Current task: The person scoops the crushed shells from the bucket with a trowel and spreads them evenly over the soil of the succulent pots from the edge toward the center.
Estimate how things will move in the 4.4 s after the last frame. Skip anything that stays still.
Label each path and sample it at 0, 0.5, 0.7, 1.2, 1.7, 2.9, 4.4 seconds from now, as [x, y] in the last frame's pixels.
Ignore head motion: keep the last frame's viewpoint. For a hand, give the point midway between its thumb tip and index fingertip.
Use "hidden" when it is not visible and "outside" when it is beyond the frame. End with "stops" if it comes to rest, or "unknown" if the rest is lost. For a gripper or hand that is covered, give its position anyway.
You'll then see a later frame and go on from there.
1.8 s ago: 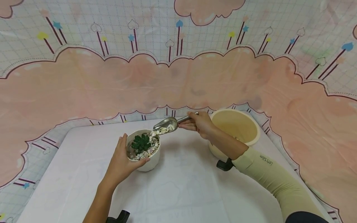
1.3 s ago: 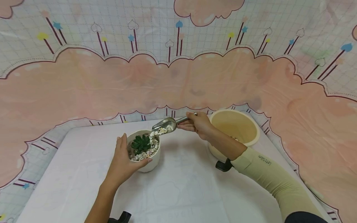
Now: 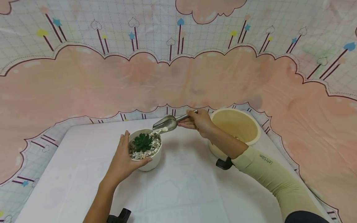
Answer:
metal scoop trowel: [172, 122] [172, 122] [172, 122] [174, 122] [173, 123] [235, 114] [233, 126]
left hand: [135, 144] [135, 144] [135, 144] [134, 143] [135, 145] [194, 133] [216, 129]
right hand: [182, 112] [181, 112] [181, 112] [183, 111] [181, 111] [237, 101] [229, 116]

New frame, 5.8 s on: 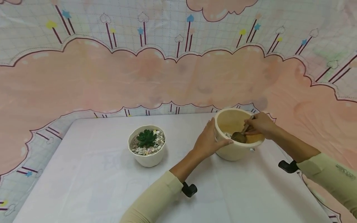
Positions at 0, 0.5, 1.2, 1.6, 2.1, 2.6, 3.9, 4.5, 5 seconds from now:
metal scoop trowel: [242, 134] [233, 133] [233, 132] [234, 130] [237, 125] [245, 120] [226, 109] [195, 111] [178, 117]
left hand: [222, 128] [222, 129] [220, 128] [219, 129] [220, 128] [221, 128] [205, 128] [174, 131] [143, 137]
right hand: [239, 124] [232, 124] [233, 123] [238, 119] [247, 117] [258, 118] [240, 105] [208, 105] [191, 110]

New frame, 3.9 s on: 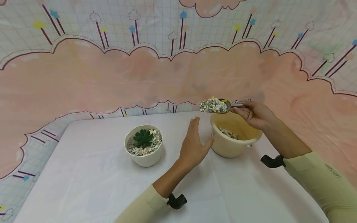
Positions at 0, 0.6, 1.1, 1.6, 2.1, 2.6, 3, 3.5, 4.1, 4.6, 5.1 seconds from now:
metal scoop trowel: [223, 106] [191, 110] [175, 116] [172, 123] [172, 123] [174, 121] [173, 122] [171, 121] stops
left hand: [201, 126] [170, 130] [139, 138] [136, 144] [137, 143] [138, 142] [137, 142] [135, 142] stops
right hand: [236, 102] [204, 103] [187, 108] [182, 115] [182, 115] [184, 112] [184, 111] [182, 111] stops

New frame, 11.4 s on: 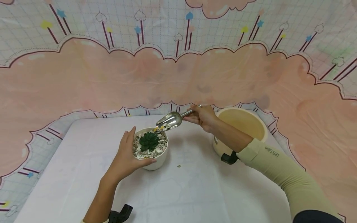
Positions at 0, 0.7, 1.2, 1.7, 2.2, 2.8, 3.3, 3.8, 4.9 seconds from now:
metal scoop trowel: [176, 118] [176, 119] [175, 119] [175, 118] [175, 118] [177, 117] [185, 121] [189, 125] [245, 114]
right hand: [186, 107] [186, 108] [185, 108] [185, 107] [185, 107] [186, 105] [194, 108] [199, 112] [247, 90]

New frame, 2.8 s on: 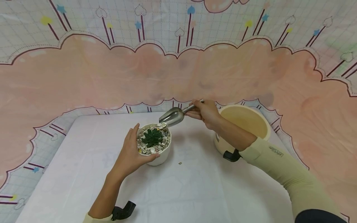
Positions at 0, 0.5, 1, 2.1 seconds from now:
metal scoop trowel: [178, 115] [186, 119] [191, 123] [247, 112]
right hand: [188, 103] [195, 105] [201, 109] [250, 87]

